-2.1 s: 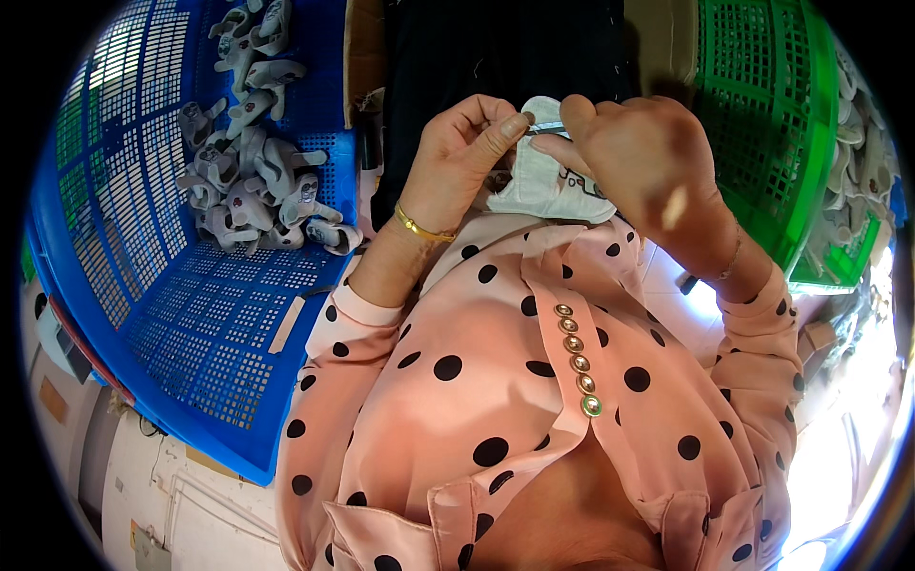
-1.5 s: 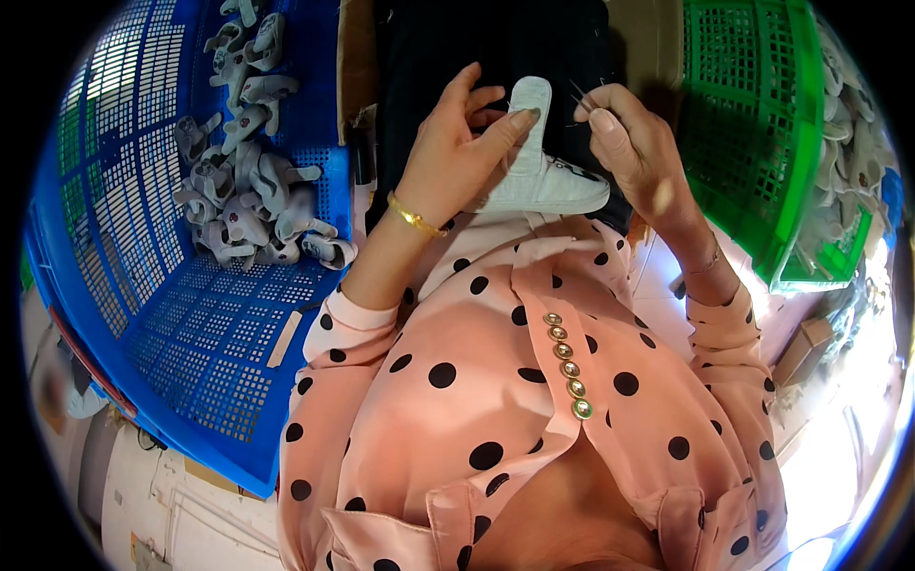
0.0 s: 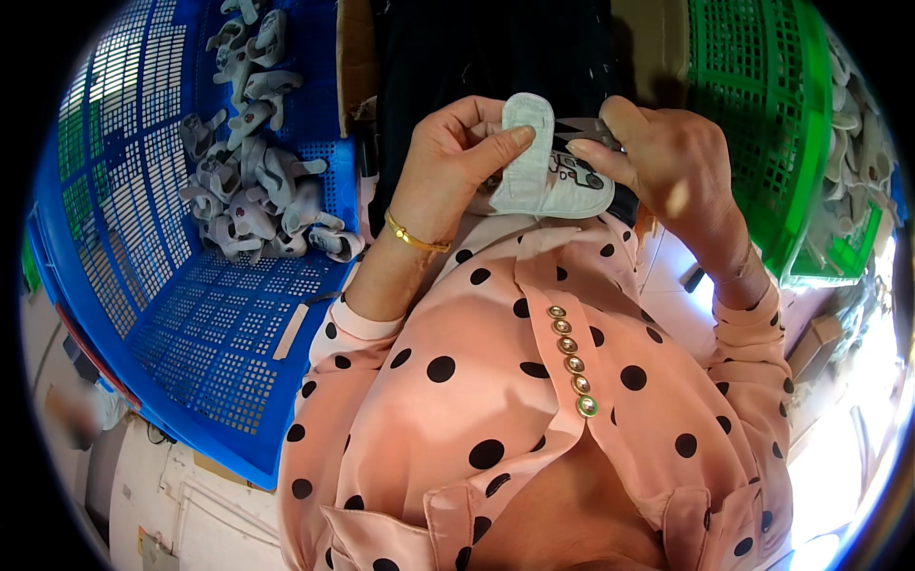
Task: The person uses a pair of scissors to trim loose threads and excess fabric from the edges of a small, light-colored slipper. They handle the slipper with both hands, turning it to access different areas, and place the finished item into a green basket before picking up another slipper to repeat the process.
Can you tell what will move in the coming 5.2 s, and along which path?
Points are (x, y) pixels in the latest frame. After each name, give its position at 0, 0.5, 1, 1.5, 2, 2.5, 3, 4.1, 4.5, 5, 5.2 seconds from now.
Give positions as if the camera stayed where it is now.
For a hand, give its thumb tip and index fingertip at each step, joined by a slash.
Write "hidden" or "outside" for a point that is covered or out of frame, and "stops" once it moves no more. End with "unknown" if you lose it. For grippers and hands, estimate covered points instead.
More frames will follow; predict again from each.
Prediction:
small white slipper with cartoon print and strap: (543, 174) (546, 178) (543, 176) (545, 180) (542, 177) (543, 177) (537, 175) (519, 115) (495, 54) outside (542, 141)
small thread scissors with red handles: (589, 131) (581, 136) (590, 132) (580, 141) (582, 132) (585, 112) (633, 62) (684, 60) (605, 83) (580, 42) (572, 93)
left hand: (531, 133)/(529, 122) (535, 141)/(534, 127) (531, 139)/(530, 131) (529, 143)/(530, 132) (527, 143)/(528, 133) (525, 141)/(523, 139) (509, 125)/(512, 127) (475, 79)/(480, 96) (451, 67)/(457, 75) (524, 80)/(507, 39) (548, 124)/(540, 79)
right hand: (581, 148)/(636, 144) (574, 158)/(628, 149) (577, 151)/(633, 141) (571, 161)/(628, 151) (567, 157)/(618, 131) (565, 119)/(585, 94) (587, 78)/(600, 62) (647, 50)/(645, 57) (538, 79)/(550, 41) (549, 74)/(566, 15) (561, 137)/(537, 62)

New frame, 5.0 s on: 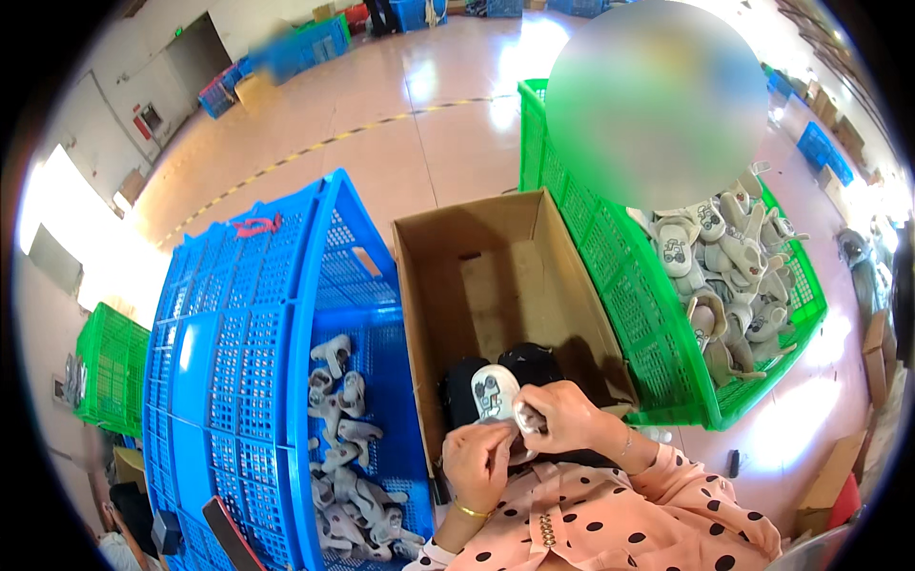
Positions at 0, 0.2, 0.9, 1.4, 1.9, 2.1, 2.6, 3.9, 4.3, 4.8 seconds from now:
small white slipper with cartoon print and strap: (499, 403) (534, 459) (545, 482) (546, 481) (546, 481) (547, 481) (548, 482) (542, 487) (537, 489) (538, 494)
small thread scissors with red handles: (530, 418) (538, 436) (556, 441) (546, 451) (544, 452) (544, 453) (543, 454) (547, 423) (563, 421) (552, 434)
left hand: (516, 441)/(506, 429) (535, 450)/(527, 432) (521, 464)/(519, 463) (526, 468)/(522, 459) (525, 465)/(521, 458) (528, 464)/(524, 459) (526, 466)/(524, 461) (526, 455)/(529, 457) (516, 451)/(523, 456) (518, 450)/(527, 453)
right hand: (524, 435)/(522, 411) (539, 454)/(521, 429) (550, 448)/(561, 437) (549, 459)/(568, 443) (544, 460)/(565, 444) (546, 460)/(565, 445) (545, 461)/(563, 448) (535, 434)/(539, 448) (546, 428)/(548, 423) (537, 448)/(541, 453)

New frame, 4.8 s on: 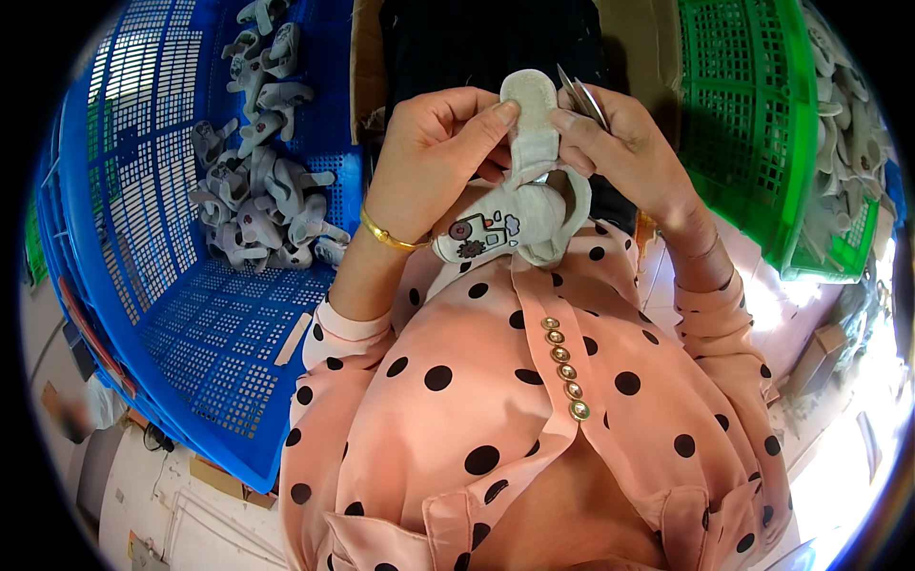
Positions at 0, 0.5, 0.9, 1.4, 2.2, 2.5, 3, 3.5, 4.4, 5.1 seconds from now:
small white slipper with cartoon print and strap: (523, 213) (538, 157) (542, 154) (530, 147) (536, 135) (530, 126) (551, 190) (537, 219) (549, 212) (546, 218)
small thread scissors with red handles: (588, 104) (597, 69) (606, 89) (620, 99) (647, 90) (620, 131) (603, 153) (552, 166) (580, 159) (576, 160)
left hand: (512, 108)/(525, 123) (483, 112)/(474, 68) (529, 158)/(518, 147) (384, 54)/(384, 62) (460, 91)/(455, 94) (504, 171)/(488, 157) (499, 175)/(496, 161) (506, 180)/(521, 175) (524, 175)/(535, 175) (529, 165)/(534, 171)
right hand: (551, 118)/(551, 133) (570, 81)/(564, 101) (580, 84)/(598, 124) (596, 85)/(609, 122) (611, 83)/(615, 118) (627, 91)/(620, 124) (583, 181)/(617, 139) (543, 182)/(588, 169) (559, 173)/(565, 162) (556, 178)/(566, 170)

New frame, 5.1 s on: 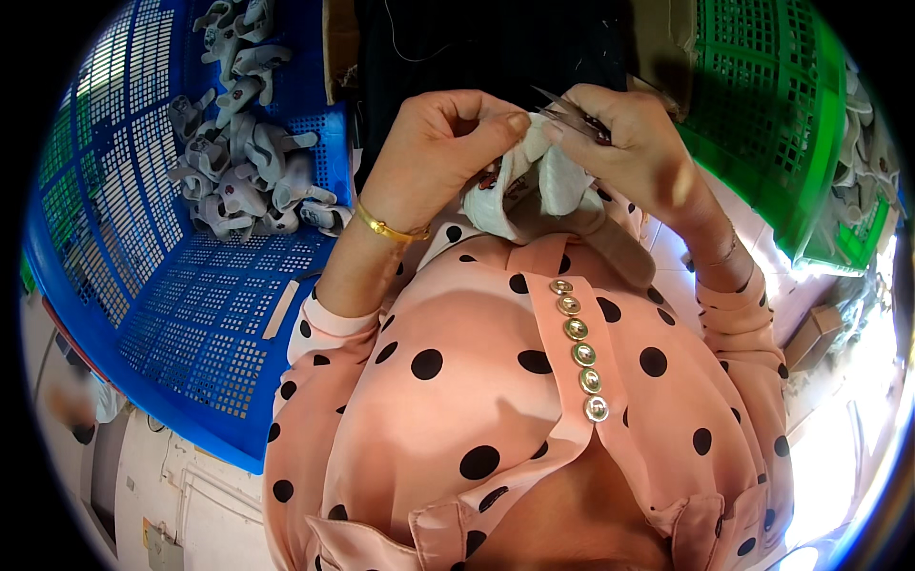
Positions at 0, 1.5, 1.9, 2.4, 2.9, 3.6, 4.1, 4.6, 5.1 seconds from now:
small white slipper with cartoon print and strap: (543, 183) (520, 180) (524, 186) (528, 190) (530, 191) (535, 195) (559, 186) (525, 103) (511, 82)
small thread scissors with red handles: (579, 118) (556, 130) (566, 137) (570, 139) (552, 135) (577, 119) (617, 127) (682, 33) (657, 75)
left hand: (524, 123)/(531, 130) (499, 139)/(513, 142) (507, 150)/(522, 152) (495, 146)/(515, 143) (502, 147)/(519, 144) (511, 152)/(526, 149) (520, 172)/(523, 150) (494, 152)/(518, 137) (471, 164)/(470, 145)
right hand: (555, 138)/(567, 129) (531, 148)/(562, 127) (542, 145)/(572, 132) (556, 161)/(600, 133) (545, 155)/(598, 135) (541, 144)/(557, 115) (567, 131)/(566, 106) (638, 33)/(636, 20) (606, 82)/(609, 39)

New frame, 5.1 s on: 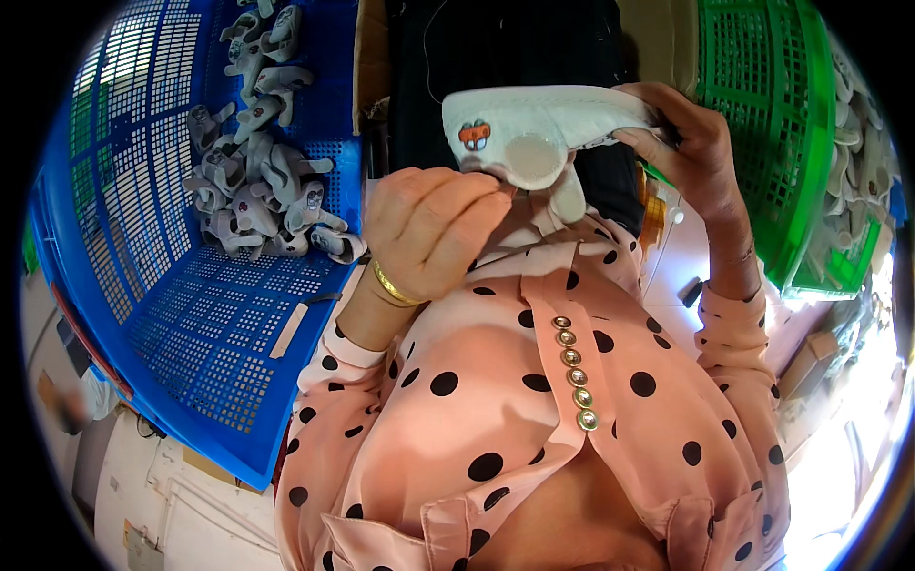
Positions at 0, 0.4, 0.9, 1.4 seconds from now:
small white slipper with cartoon print and strap: (535, 134) (551, 83) (554, 141) (580, 169)
small thread scissors with red handles: (661, 128) (665, 149) (616, 211) (609, 96)
left hand: (496, 207)/(499, 191) (536, 162)/(497, 98) (574, 202)/(546, 155) (557, 203)/(551, 177)
right hand: (616, 134)/(620, 94) (626, 130)/(620, 134) (588, 197)/(579, 199) (601, 116)/(607, 95)

